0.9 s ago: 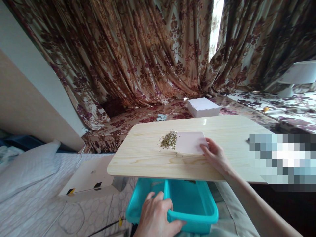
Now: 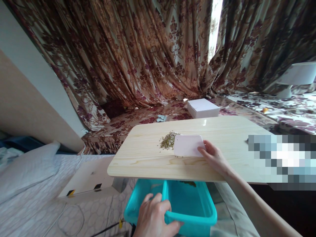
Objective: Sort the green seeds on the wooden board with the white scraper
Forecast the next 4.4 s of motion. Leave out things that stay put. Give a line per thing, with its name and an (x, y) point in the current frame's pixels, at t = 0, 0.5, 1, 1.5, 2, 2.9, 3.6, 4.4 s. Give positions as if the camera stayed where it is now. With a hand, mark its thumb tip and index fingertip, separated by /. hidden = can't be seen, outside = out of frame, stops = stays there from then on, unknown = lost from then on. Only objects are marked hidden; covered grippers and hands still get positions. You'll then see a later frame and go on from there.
white scraper: (189, 145) (187, 155) (198, 143) (187, 149) (193, 141) (185, 147) (189, 137) (184, 142)
teal divided plastic bin: (171, 204) (169, 203) (196, 206) (196, 207) (196, 206) (196, 207) (186, 206) (168, 206)
left hand: (175, 220)/(171, 217) (174, 218)/(168, 216) (211, 236)/(197, 218) (210, 232)/(196, 216) (207, 232)/(196, 216) (205, 232)/(195, 216) (192, 229)/(184, 221) (170, 219)/(168, 218)
right hand: (198, 146)/(197, 144) (196, 154)/(196, 154) (207, 145)/(207, 144) (196, 151)/(196, 150) (201, 146)/(202, 144) (193, 149)/(194, 148) (196, 139)/(197, 137) (193, 143)/(192, 142)

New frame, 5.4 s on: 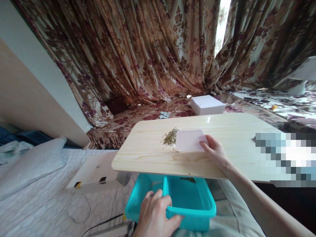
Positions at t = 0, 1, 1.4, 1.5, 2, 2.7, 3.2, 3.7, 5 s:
white scraper: (191, 141) (192, 140) (192, 140) (191, 141) (190, 142) (190, 142) (188, 144) (189, 148) (171, 145)
teal divided plastic bin: (171, 200) (170, 198) (170, 197) (170, 197) (169, 198) (170, 198) (169, 198) (161, 198) (152, 197)
right hand: (200, 142)/(199, 141) (202, 140)/(200, 138) (201, 140)/(200, 139) (201, 140)/(199, 139) (200, 141)/(197, 139) (198, 142)/(197, 140) (197, 143)/(196, 142) (198, 147)/(197, 146) (180, 147)/(180, 148)

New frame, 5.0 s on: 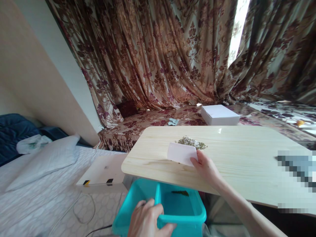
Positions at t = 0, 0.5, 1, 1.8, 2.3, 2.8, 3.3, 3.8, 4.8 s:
white scraper: (182, 154) (204, 153) (206, 151) (201, 151) (199, 151) (201, 154) (205, 154) (203, 156) (200, 156)
teal divided plastic bin: (161, 207) (179, 210) (186, 213) (186, 213) (186, 212) (186, 214) (186, 213) (187, 213) (179, 211)
left hand: (166, 221)/(162, 220) (186, 234)/(178, 224) outside/(187, 226) outside/(187, 226) outside/(188, 227) outside/(188, 226) outside/(187, 226) (195, 236)/(188, 226) (185, 228)/(179, 225)
right hand: (192, 157)/(192, 158) (214, 158)/(214, 157) (216, 154)/(214, 153) (211, 154)/(209, 152) (209, 154)/(207, 152) (212, 156)/(210, 154) (216, 157)/(215, 156) (215, 159)/(215, 160) (211, 158)/(211, 158)

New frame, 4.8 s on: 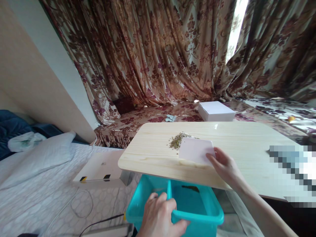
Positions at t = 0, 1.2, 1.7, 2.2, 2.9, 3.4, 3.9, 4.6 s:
white scraper: (196, 151) (187, 142) (188, 147) (191, 144) (193, 146) (188, 148) (188, 147) (183, 150)
teal divided plastic bin: (175, 203) (173, 203) (173, 204) (173, 204) (173, 204) (173, 204) (172, 204) (164, 203)
left hand: (180, 219)/(175, 216) (177, 218)/(173, 216) (177, 218)/(172, 216) (178, 218)/(172, 217) (177, 218)/(173, 217) (177, 217)/(172, 216) (177, 216)/(172, 214) (169, 214)/(165, 214)
right hand: (207, 153)/(207, 153) (196, 144)/(195, 143) (197, 149)/(197, 148) (199, 148)/(199, 148) (202, 150)/(202, 150) (196, 150)/(197, 152) (196, 150)/(198, 152) (191, 152)/(194, 154)

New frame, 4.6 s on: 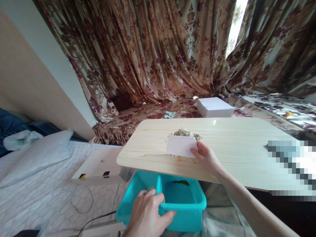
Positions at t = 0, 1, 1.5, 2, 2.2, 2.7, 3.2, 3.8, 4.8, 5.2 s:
white scraper: (182, 146) (209, 136) (205, 140) (210, 142) (208, 143) (208, 143) (210, 145) (206, 145) (202, 147) (204, 160)
teal divided plastic bin: (162, 199) (190, 197) (190, 198) (190, 199) (190, 199) (190, 201) (189, 203) (188, 202) (176, 203) (176, 202)
left hand: (168, 209)/(164, 209) (188, 207)/(191, 211) unknown
right hand: (190, 148)/(192, 150) (219, 141)/(218, 139) (216, 143)/(215, 143) (220, 146)/(219, 145) (220, 146)/(219, 146) (220, 147)/(220, 148) (221, 148)/(221, 149) (219, 149)/(218, 149) (213, 150)/(215, 151) (215, 158)/(217, 161)

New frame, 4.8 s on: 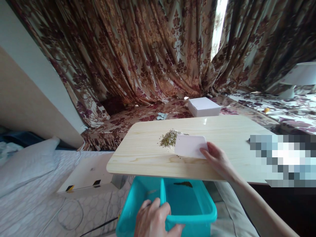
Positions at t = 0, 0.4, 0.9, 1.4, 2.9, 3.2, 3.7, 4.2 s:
white scraper: (191, 146) (192, 159) (195, 140) (193, 141) (190, 149) (187, 156) (196, 141) (192, 143)
teal divided plastic bin: (167, 205) (167, 204) (174, 205) stops
left hand: (172, 222)/(168, 219) (172, 220)/(169, 217) (183, 219)/(178, 218) (181, 219)/(176, 217) stops
right hand: (200, 148)/(202, 150) (202, 156)/(204, 159) (205, 143)/(205, 144) (203, 143)/(202, 144) (200, 149)/(201, 151) (197, 155)/(198, 157) (205, 145)/(206, 145) (202, 145)/(202, 146)

